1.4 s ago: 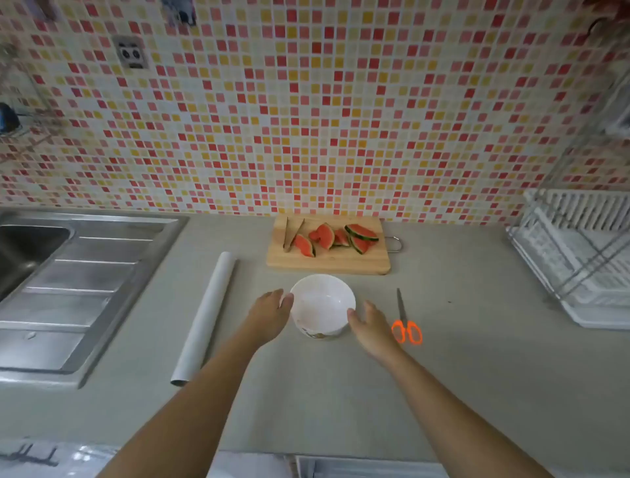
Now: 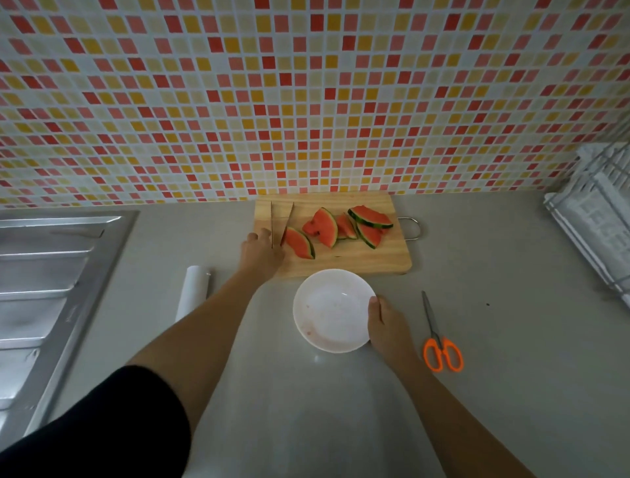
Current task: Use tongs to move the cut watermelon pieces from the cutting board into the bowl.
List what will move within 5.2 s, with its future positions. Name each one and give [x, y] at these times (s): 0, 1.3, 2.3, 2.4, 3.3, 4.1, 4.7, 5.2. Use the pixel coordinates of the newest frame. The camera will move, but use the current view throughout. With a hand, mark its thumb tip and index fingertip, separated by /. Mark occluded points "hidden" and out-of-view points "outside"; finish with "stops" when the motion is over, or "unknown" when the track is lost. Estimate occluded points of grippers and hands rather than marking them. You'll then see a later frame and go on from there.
metal tongs: [280, 226] [292, 265] [270, 258] [270, 258] [273, 252] [299, 250] [306, 244] [308, 320]
watermelon slice with dark rind: [299, 242] [299, 242] [281, 237] [282, 238] [297, 239] [323, 308] stops
large watermelon wedge: [324, 227] [324, 227] [324, 227] [324, 227] [324, 227] [324, 227] [324, 223] [339, 308]
left hand: [280, 245]/[266, 235] [293, 273]/[269, 279] [264, 262]/[259, 280] [262, 264]/[259, 283] [258, 263]/[268, 281] [294, 246]/[275, 268] [296, 240]/[298, 258] [292, 308]/[281, 330]

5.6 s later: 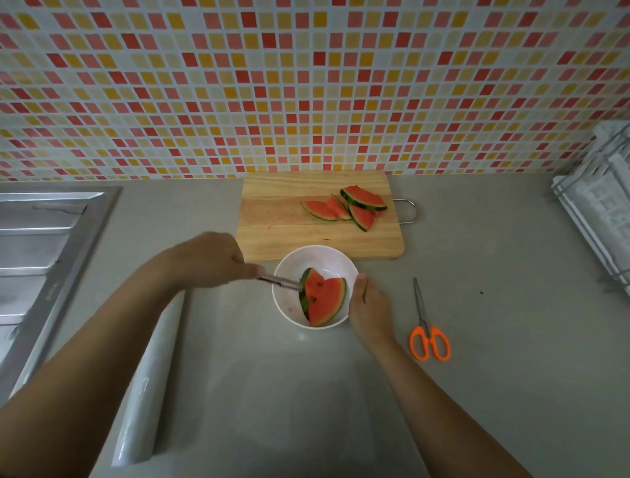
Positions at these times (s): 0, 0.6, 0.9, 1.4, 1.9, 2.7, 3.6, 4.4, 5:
metal tongs: [278, 281] [282, 207] [287, 210] [259, 225] [244, 224] [265, 271] [288, 211] [287, 207] [276, 288]
thin watermelon slice: [318, 210] [318, 210] [320, 205] [296, 214] [279, 205] [326, 271] stops
small watermelon wedge: [338, 207] [338, 207] [338, 207] [338, 207] [338, 207] [338, 207] [322, 200] [309, 198] [310, 286]
left hand: [266, 265]/[226, 276] [277, 214]/[274, 198] [276, 216]/[272, 205] [252, 230]/[241, 226] [233, 228]/[236, 231] [261, 267]/[251, 257] [287, 215]/[267, 224] [291, 212]/[277, 228] [271, 295]/[267, 286]

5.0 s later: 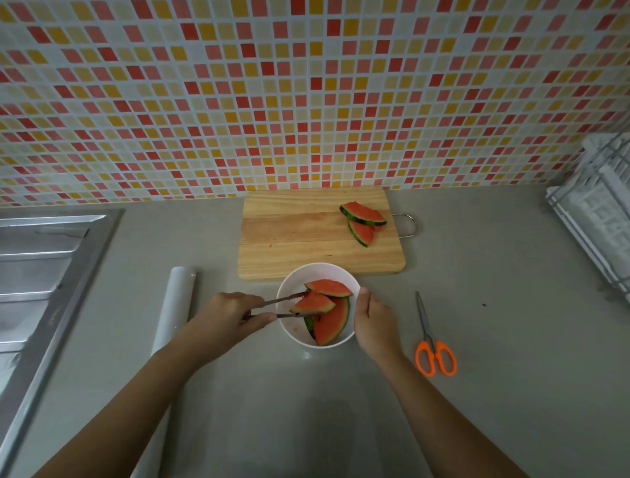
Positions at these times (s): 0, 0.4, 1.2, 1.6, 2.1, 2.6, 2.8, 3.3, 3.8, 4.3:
metal tongs: [281, 307] [260, 299] [334, 211] [317, 209] [280, 296] [277, 249] [329, 226] [329, 235] [325, 232] [329, 225]
small watermelon wedge: [313, 304] [305, 305] [300, 325] stops
long watermelon slice with dark rind: [363, 213] [363, 213] [364, 211] [356, 204] [319, 315] [322, 311] stops
notched watermelon wedge: [362, 233] [362, 233] [362, 233] [362, 233] [362, 233] [362, 233] [362, 233] [354, 218] stops
left hand: [276, 315]/[271, 305] [257, 304]/[245, 285] [326, 211]/[318, 228] [304, 211]/[308, 226] [260, 286]/[260, 301] [265, 241]/[237, 258] [328, 226]/[305, 234] [315, 242]/[306, 243] [322, 237]/[314, 233] [326, 229]/[316, 223]

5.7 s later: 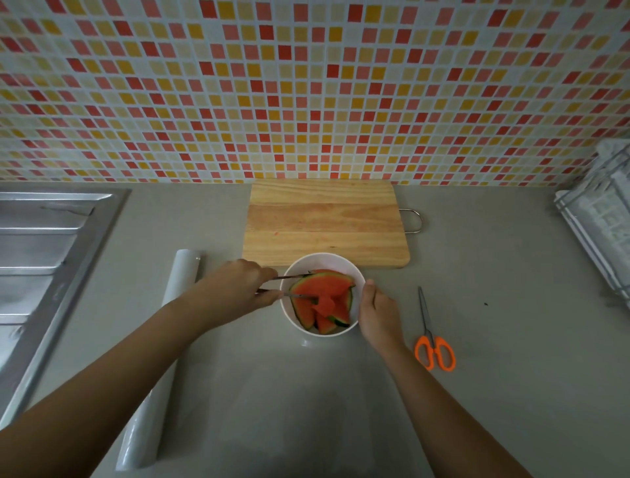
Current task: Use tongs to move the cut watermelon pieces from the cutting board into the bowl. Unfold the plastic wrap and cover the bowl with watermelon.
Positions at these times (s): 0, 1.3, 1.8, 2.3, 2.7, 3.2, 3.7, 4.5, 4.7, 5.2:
metal tongs: [285, 286] [278, 208] [279, 203] [277, 232] stops
white bowl: [323, 295] [321, 295] [322, 295] [317, 334] [318, 344] stops
roll of plastic wrap: [160, 365] [160, 365] [160, 365] [160, 365] [160, 365] [160, 365] [158, 361] [290, 299] [299, 302] [280, 296]
notched watermelon wedge: [323, 288] [320, 305] stops
left hand: [284, 286]/[279, 270] [279, 220]/[269, 226] [284, 211]/[259, 216] [266, 315]/[281, 339] [267, 324]/[277, 352] [146, 311]/[150, 301] [173, 324]/[170, 330] [291, 259]/[293, 256] [302, 255]/[301, 251] [267, 251]/[282, 240]
right hand: [371, 280]/[358, 302] [367, 283]/[358, 305] [364, 282]/[356, 304] [364, 315]/[356, 339] [363, 320]/[353, 341] [380, 338]/[366, 328] [376, 382]/[377, 355] [359, 351]/[349, 337] [318, 376]/[321, 345] [320, 361]/[303, 338]

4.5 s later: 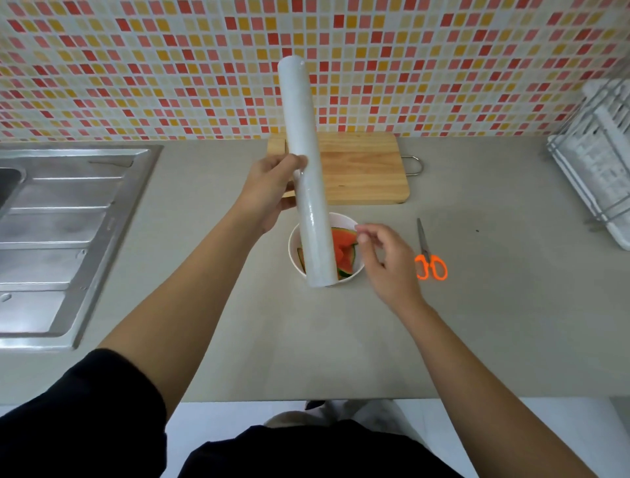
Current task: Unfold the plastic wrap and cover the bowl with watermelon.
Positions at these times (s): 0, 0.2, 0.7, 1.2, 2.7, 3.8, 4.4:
roll of plastic wrap: [307, 175] [313, 169] [305, 164] [287, 145] [286, 145] [279, 191] [288, 200]
left hand: [306, 162]/[308, 167] [315, 156]/[314, 160] [289, 148]/[300, 143] [276, 134]/[275, 124] [284, 114]/[274, 111] [278, 155]/[275, 151] [285, 166]/[285, 164]
right hand: [362, 236]/[354, 228] [329, 248]/[332, 228] [331, 240]/[317, 226] [336, 230]/[335, 232] [333, 236]/[333, 241] [306, 229]/[307, 235] [315, 243]/[316, 247]

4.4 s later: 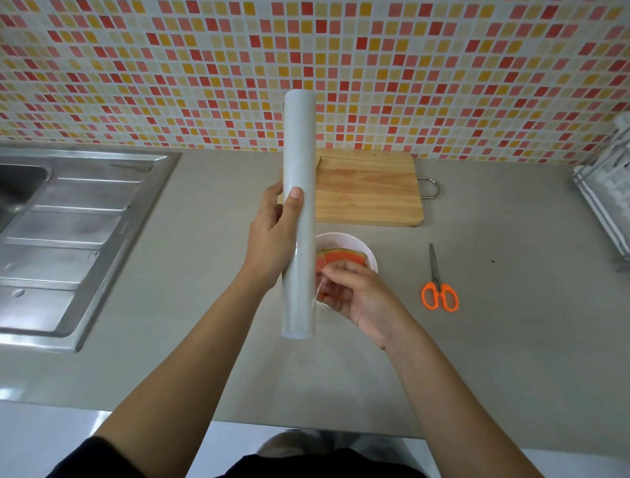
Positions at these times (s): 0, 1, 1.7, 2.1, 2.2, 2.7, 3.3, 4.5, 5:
roll of plastic wrap: [299, 215] [314, 241] [314, 244] [312, 244] [308, 238] [302, 226] [297, 220] [317, 227] [313, 235]
left hand: [295, 189]/[297, 185] [308, 218]/[312, 217] [307, 226]/[311, 220] [303, 226]/[306, 219] [300, 222]/[302, 217] [294, 213]/[294, 202] [292, 203]/[289, 193] [313, 212]/[314, 198] [307, 222]/[307, 208]
right hand: [321, 269]/[321, 273] [342, 266]/[339, 272] [330, 276]/[328, 280] [340, 269]/[338, 276] [329, 279]/[327, 279] [324, 286]/[327, 287] [330, 302]/[331, 303] [335, 253]/[332, 257] [338, 240]/[332, 241]

